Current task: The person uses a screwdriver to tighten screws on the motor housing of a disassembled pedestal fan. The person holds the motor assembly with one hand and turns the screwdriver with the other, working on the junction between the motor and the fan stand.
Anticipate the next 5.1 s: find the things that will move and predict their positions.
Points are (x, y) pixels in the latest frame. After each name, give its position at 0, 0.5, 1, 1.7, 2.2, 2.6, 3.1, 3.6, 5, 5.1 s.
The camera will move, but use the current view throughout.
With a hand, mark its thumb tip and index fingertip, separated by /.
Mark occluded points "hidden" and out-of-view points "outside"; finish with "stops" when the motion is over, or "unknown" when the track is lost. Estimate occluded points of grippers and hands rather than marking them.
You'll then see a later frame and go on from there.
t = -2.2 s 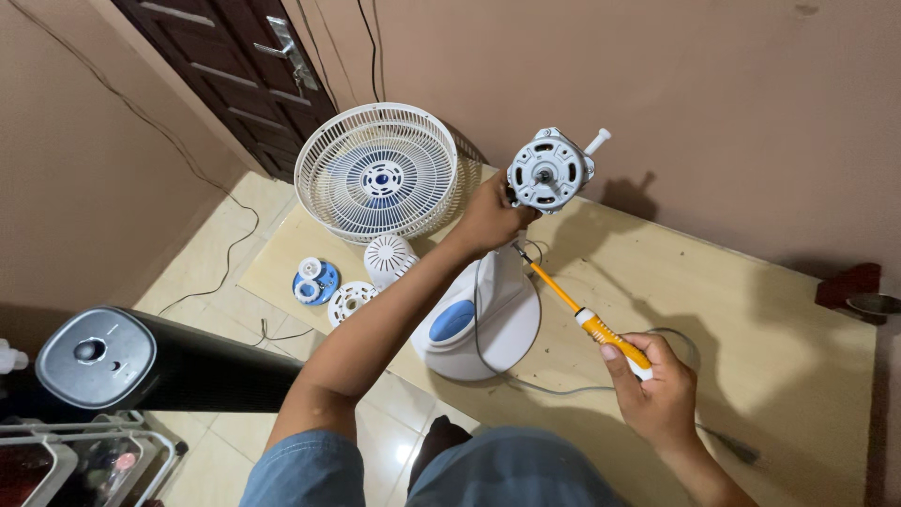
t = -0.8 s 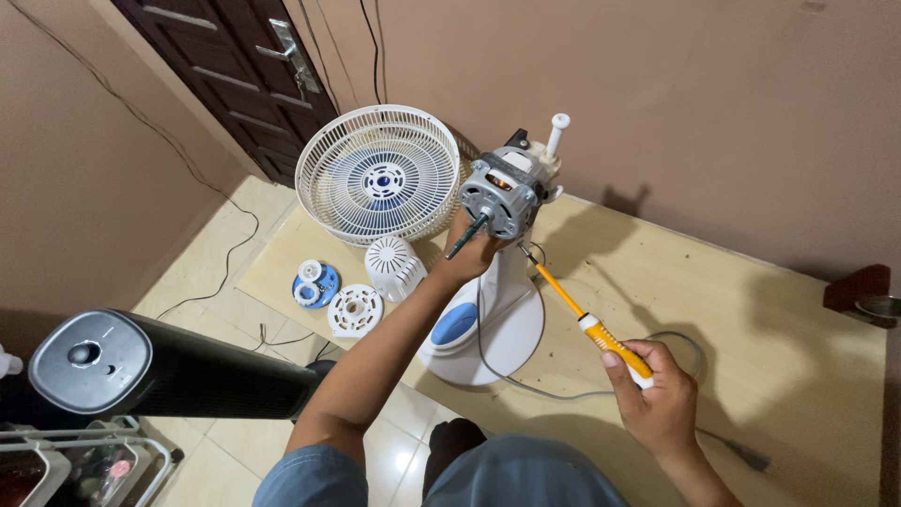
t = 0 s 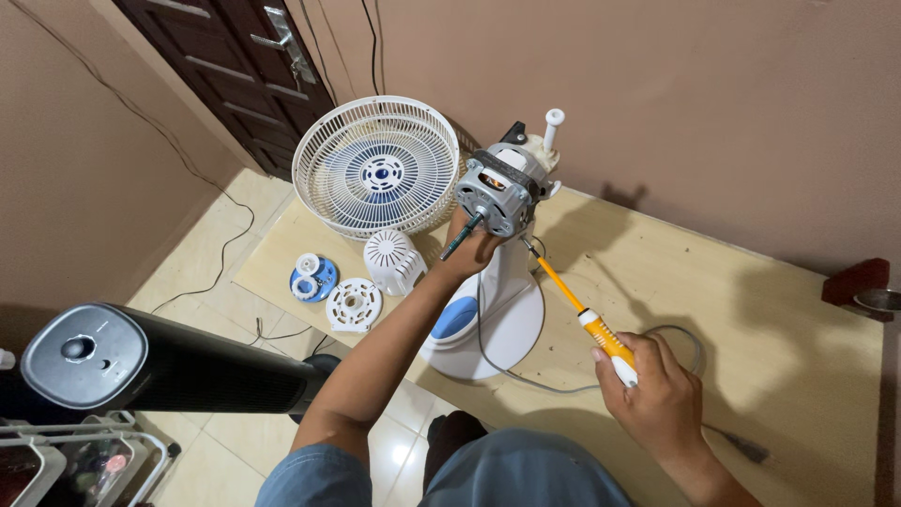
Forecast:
metal fan motor assembly: (504, 186) (504, 182) (513, 178) (514, 179) (511, 180) (497, 191) (515, 175) stops
left hand: (513, 229)/(506, 204) (515, 226)/(517, 207) (519, 221)/(516, 202) (526, 222)/(523, 200) (517, 223)/(514, 212) (509, 227)/(501, 202) (520, 223)/(516, 203) (514, 233)/(513, 210) (495, 247)/(502, 212) (496, 246)/(509, 221)
right hand: (600, 356)/(624, 340) (615, 349)/(603, 353) (599, 358)/(597, 348) (594, 356)/(594, 346) (597, 354)/(606, 337) stops

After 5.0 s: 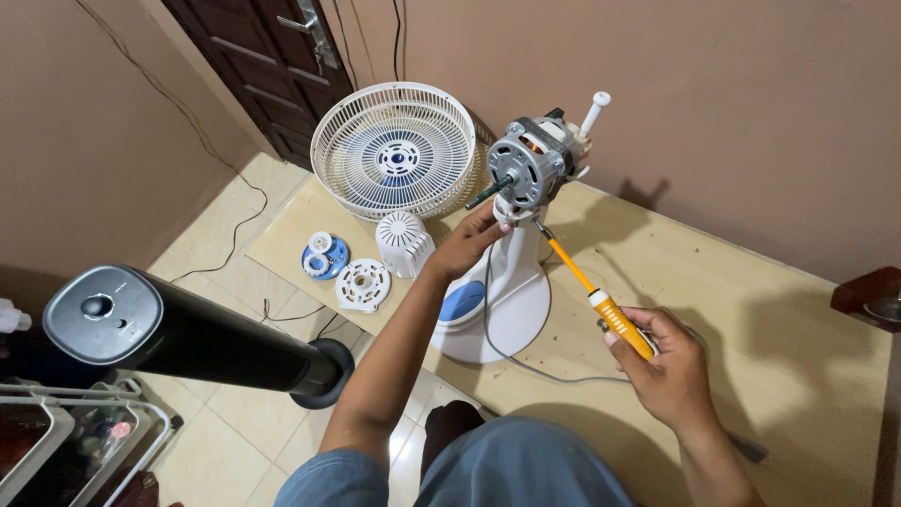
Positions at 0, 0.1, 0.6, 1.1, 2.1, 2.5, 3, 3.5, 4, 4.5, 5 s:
metal fan motor assembly: (535, 161) (534, 161) (535, 163) (535, 163) (533, 159) (529, 164) (511, 176) stops
left hand: (508, 229)/(516, 197) (509, 229)/(523, 206) (509, 227)/(518, 218) (505, 223)/(520, 214) (565, 197)/(492, 136) (543, 191)/(515, 166) (514, 213)/(496, 173) (516, 211)/(494, 168) (522, 205)/(499, 165) (521, 214)/(495, 171) (527, 207)/(498, 170)
right hand: (609, 335)/(618, 316) (610, 336)/(618, 315) (612, 335)/(621, 314) (614, 333)/(623, 313) (609, 330)/(621, 311) (609, 332)/(621, 313) (610, 328)/(622, 310) (616, 322)/(608, 312) (609, 329)/(624, 309) (628, 311)/(616, 312) (602, 316)/(616, 300)

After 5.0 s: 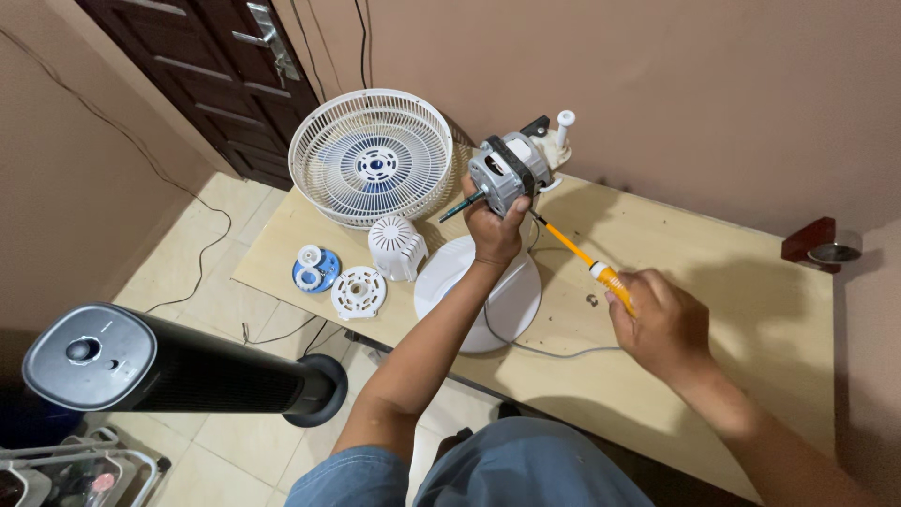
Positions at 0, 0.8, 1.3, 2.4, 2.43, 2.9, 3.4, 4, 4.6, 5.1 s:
metal fan motor assembly: (512, 169) (517, 169) (517, 168) (517, 162) (518, 162) (525, 159) (534, 149) stops
left hand: (529, 199)/(493, 167) (535, 198)/(498, 169) (534, 199)/(497, 169) (535, 190)/(500, 163) (535, 190)/(500, 163) (537, 189)/(509, 161) (544, 186)/(515, 157) (549, 241)/(515, 207) (542, 228)/(515, 210) (541, 230)/(518, 210)
right hand: (612, 295)/(623, 278) (616, 298)/(627, 277) (614, 301)/(628, 280) (615, 299)/(627, 281) (613, 299)/(626, 281) (607, 305)/(608, 288) (611, 304)/(614, 279) (618, 301)/(620, 276) (615, 311)/(628, 281) (640, 285)/(618, 290)

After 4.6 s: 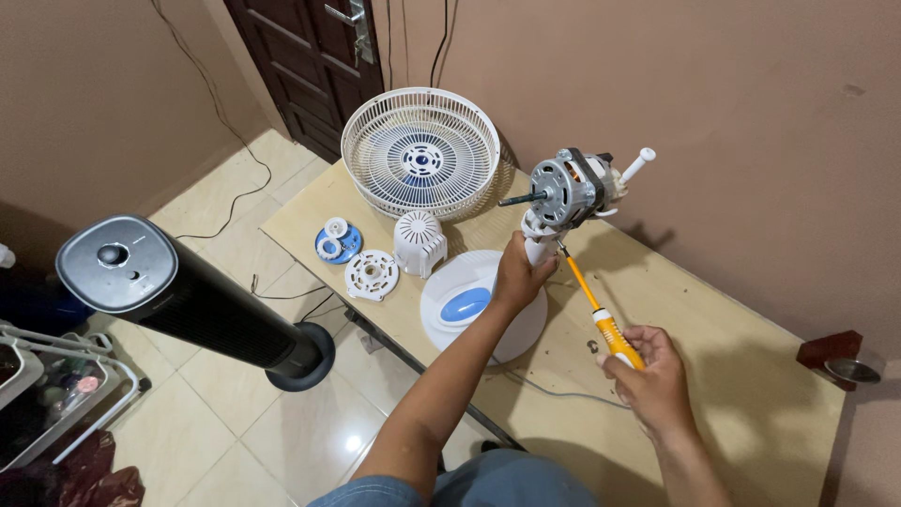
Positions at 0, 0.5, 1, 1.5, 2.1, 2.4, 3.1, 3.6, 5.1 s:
right hand: (605, 355)/(624, 331) (635, 337)/(613, 337) (619, 353)/(632, 336) (609, 350)/(621, 333) (640, 338)/(628, 340) (607, 351)/(623, 329) (618, 335)/(611, 332) (601, 347)/(621, 323) (622, 345)/(630, 333)

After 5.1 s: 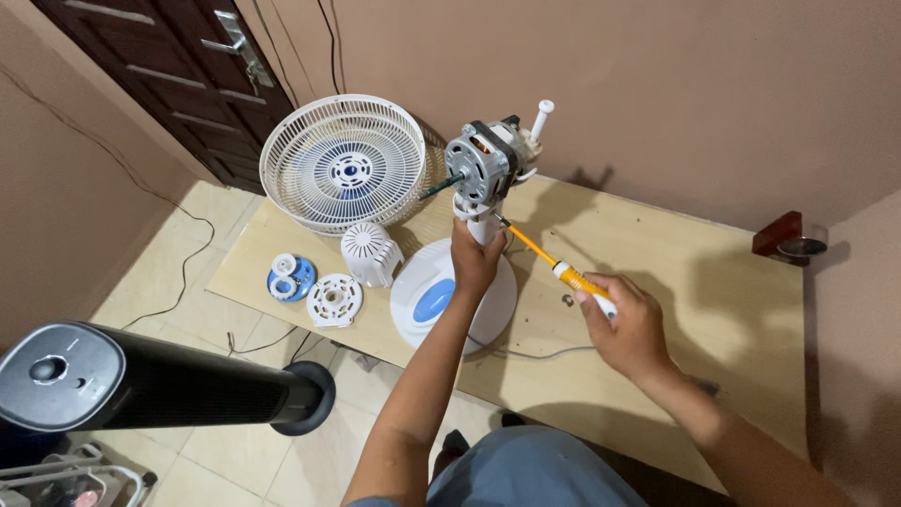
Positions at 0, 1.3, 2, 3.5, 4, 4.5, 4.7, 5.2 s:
metal fan motor assembly: (487, 159) (483, 159) (485, 153) (491, 155) (469, 161) (495, 158) stops
right hand: (581, 297)/(586, 282) (585, 281)/(574, 290) (573, 297)/(579, 276) (576, 283)/(572, 286) (572, 283)/(574, 286) (573, 283)/(572, 284) (569, 281)/(570, 281) (561, 290)/(577, 271)

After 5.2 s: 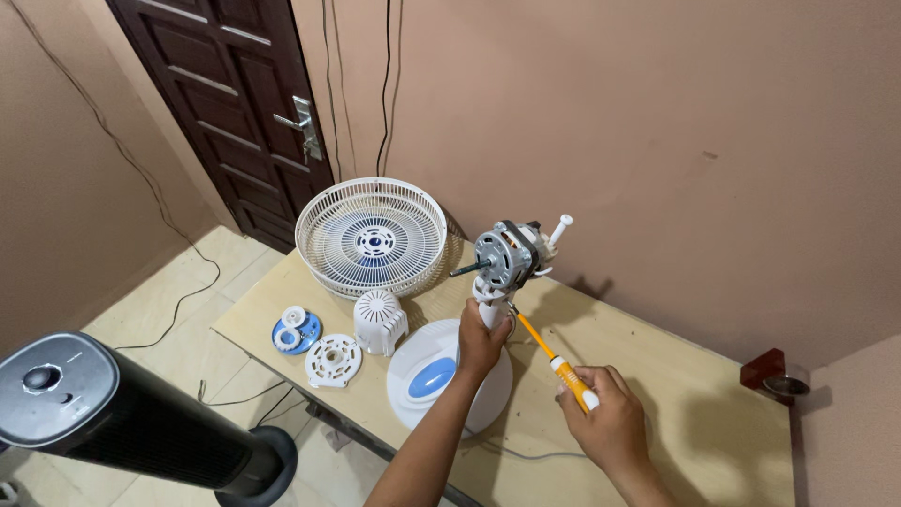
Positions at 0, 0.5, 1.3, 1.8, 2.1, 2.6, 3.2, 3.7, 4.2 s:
right hand: (563, 389)/(579, 373) (569, 398)/(570, 389) (567, 401)/(579, 381) (585, 384)/(573, 385) (567, 403)/(579, 381) (586, 383)/(566, 391) (565, 400)/(588, 381) (589, 379)/(565, 393) (571, 400)/(586, 383)

